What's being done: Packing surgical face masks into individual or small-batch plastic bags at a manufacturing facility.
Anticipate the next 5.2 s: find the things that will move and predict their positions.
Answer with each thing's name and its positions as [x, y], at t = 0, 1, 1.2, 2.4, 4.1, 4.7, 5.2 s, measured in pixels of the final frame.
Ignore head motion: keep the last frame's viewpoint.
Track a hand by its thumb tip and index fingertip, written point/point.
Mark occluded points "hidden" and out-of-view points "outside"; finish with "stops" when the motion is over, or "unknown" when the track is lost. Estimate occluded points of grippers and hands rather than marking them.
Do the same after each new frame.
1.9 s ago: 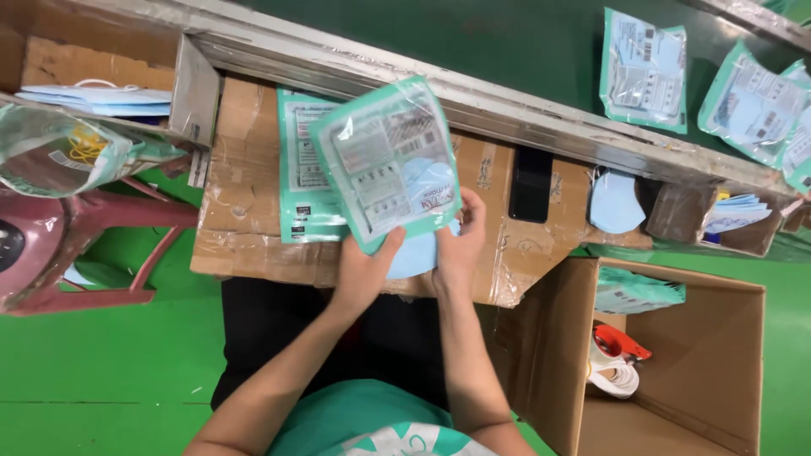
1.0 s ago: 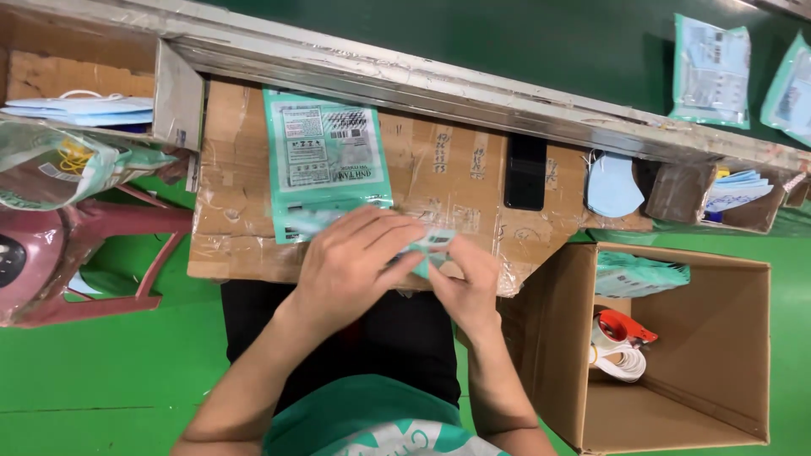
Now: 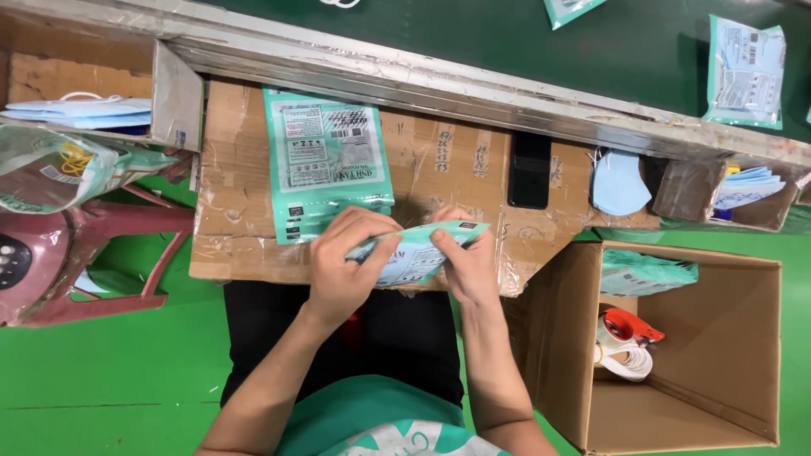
green plastic mask bag: [416, 255] [662, 84] stops
pile of empty green bags: [327, 162] [333, 162] [330, 163] [327, 162] [318, 177] stops
stack of blue masks: hidden hidden hidden hidden outside outside [514, 236]
left hand: [398, 238]/[395, 233] [289, 179]/[265, 154] [291, 182]/[269, 156] [295, 195]/[272, 167] [418, 438]/[444, 417] outside [476, 245]/[494, 198]
right hand: [437, 236]/[441, 234] [388, 184]/[405, 148] [369, 205]/[391, 166] [366, 194]/[394, 153] [422, 194]/[399, 176] [422, 204]/[404, 187] [503, 236]/[508, 220]

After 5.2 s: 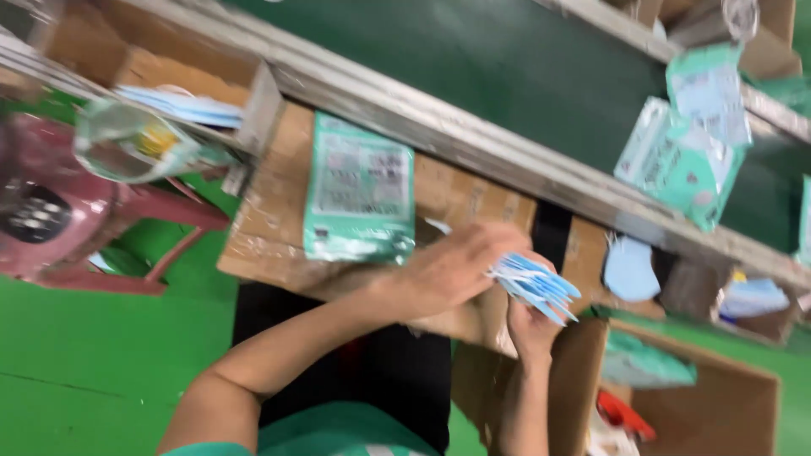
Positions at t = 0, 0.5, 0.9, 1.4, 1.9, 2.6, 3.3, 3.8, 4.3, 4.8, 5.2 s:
stack of blue masks: [532, 285] [498, 285] [502, 280] [441, 271] [398, 274] [409, 236] [463, 279] [406, 303] [403, 314] [398, 335] [458, 260]
green plastic mask bag: [360, 190] [360, 190] [360, 190] [362, 201] [389, 194] [369, 184] [409, 243] [381, 275] [385, 290] [382, 319] [392, 317]
left hand: [494, 287]/[519, 246] [480, 313]/[474, 233] [471, 288]/[471, 239] [358, 248]/[365, 242] [383, 244]/[387, 231] [373, 243]/[367, 216] [381, 272]/[388, 241] [313, 229]/[319, 213] [335, 240]/[341, 233] [346, 285]/[345, 283] [383, 315]/[388, 301]
right hand: [516, 287]/[524, 272] [464, 297]/[534, 254] [508, 290]/[513, 272] [462, 259]/[461, 241] [417, 264]/[430, 259] [417, 259]/[421, 238] [452, 285]/[468, 272] [470, 277]/[475, 268] [437, 277]/[443, 284] [403, 316]/[415, 311] [397, 318]/[397, 310]

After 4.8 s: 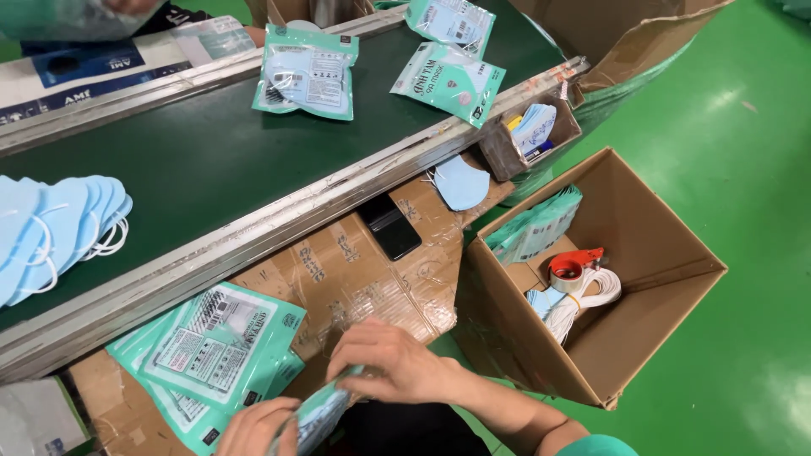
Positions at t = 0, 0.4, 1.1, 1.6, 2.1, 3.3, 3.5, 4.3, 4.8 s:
stack of blue masks: [319, 421] [352, 295] [399, 118] stops
green plastic mask bag: [317, 415] [329, 403] [401, 122] stops
stack of blue masks: [61, 228] [61, 228] [58, 224] [367, 267] [387, 294] [317, 323] [327, 334] [345, 310] [327, 284]
green plastic mask bag: [226, 345] [226, 345] [226, 345] [226, 345] [226, 345] [226, 322] [238, 318] [277, 309] [295, 285]
left hand: [293, 412]/[289, 412] [321, 410]/[312, 397] [125, 232]/[49, 193] [362, 285]/[369, 264] [385, 324]/[327, 276] [264, 335]/[261, 330] [251, 334]/[248, 334] [316, 337]/[300, 326] [375, 360]/[363, 337]
right hand: [339, 393]/[342, 381] [339, 399]/[332, 393] [351, 215]/[328, 208] [366, 283]/[360, 233] [380, 315]/[396, 252] [308, 308]/[304, 289] [317, 323]/[324, 315] [337, 298]/[344, 272] [347, 310]/[344, 315]

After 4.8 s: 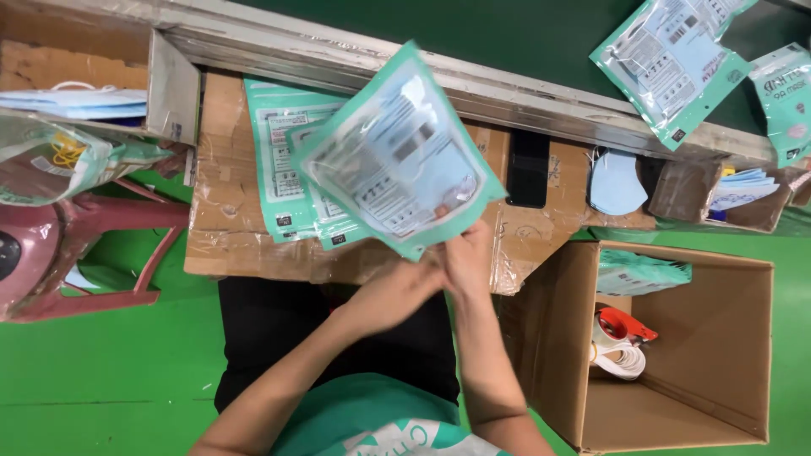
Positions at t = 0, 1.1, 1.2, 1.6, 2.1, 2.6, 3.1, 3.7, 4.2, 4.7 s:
pile of empty green bags: [294, 165] [294, 165] [294, 165] [294, 165] [294, 165] [294, 165] [294, 165] [329, 167] [309, 172] [286, 193]
stack of blue masks: [424, 171] [421, 262] [424, 260] [417, 269] [426, 275] [427, 284] [447, 97] [625, 52] stops
green plastic mask bag: [399, 152] [424, 252] [428, 251] [416, 266] [423, 273] [436, 278] [441, 71] [621, 58] stops
green plastic mask bag: hidden [357, 175] [357, 175] [357, 175] [357, 175] [357, 175] [357, 175] [344, 165] [313, 169] [306, 181]
left hand: [440, 277]/[442, 248] [396, 234]/[392, 232] [397, 239]/[394, 236] [400, 258]/[395, 248] [414, 272]/[412, 254] [415, 268]/[412, 264] [341, 18]/[342, 19] [271, 172]/[248, 150] [284, 177]/[243, 150] [310, 82]/[289, 21]
right hand: [441, 213]/[433, 215] [470, 223]/[472, 228] [473, 223]/[475, 228] [442, 258]/[448, 254] [436, 266]/[438, 255] [438, 271]/[441, 263] [535, 225]/[534, 224] [401, 192]/[406, 177] [370, 182]/[382, 154] [412, 178]/[402, 162]

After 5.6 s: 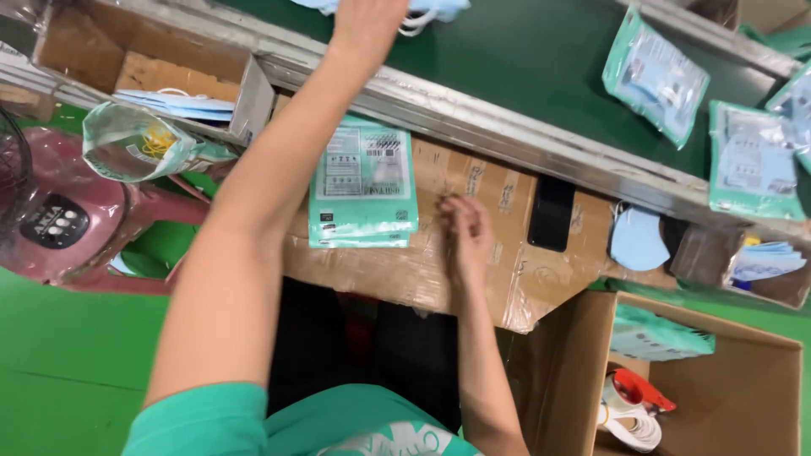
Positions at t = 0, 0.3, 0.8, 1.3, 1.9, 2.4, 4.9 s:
stack of blue masks: [405, 10] [504, 216] [466, 256] [473, 274] [469, 231] [403, 252] [436, 295]
green plastic mask bag: [365, 181] [365, 181] [365, 181] [365, 181] [342, 177] [354, 184] [429, 291]
left hand: [400, 18]/[408, 5] [503, 238]/[520, 232] [459, 292]/[455, 208] [455, 289]/[457, 232] [349, 219]/[356, 207] [371, 220]/[373, 214] [373, 310]/[365, 305]
right hand: [458, 213]/[461, 197] [520, 248]/[564, 214] [460, 274]/[504, 225] [448, 289]/[508, 242] [492, 236]/[491, 215] [417, 238]/[415, 230] [507, 253]/[495, 242]

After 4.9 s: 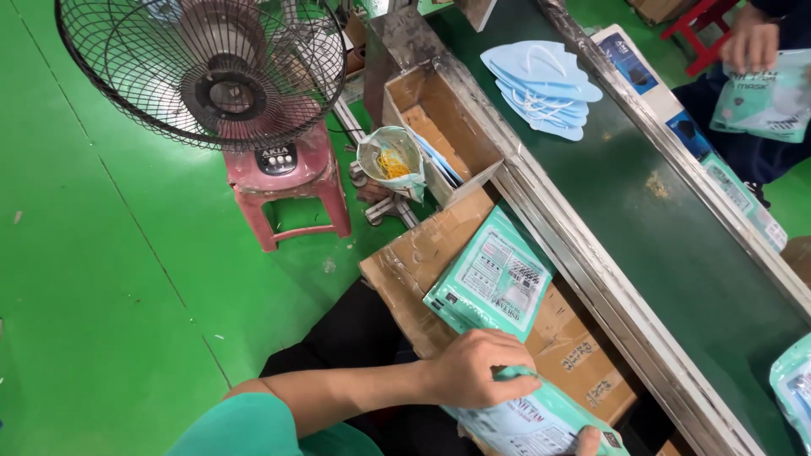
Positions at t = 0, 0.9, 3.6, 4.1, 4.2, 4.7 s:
stack of blue masks: [526, 424] hidden outside stops
green plastic mask bag: [532, 415] [504, 397] outside stops
left hand: [535, 390]/[524, 381] [531, 411]/[527, 399] unknown
right hand: [613, 446]/[607, 428] [525, 421]/[536, 420] outside outside unknown

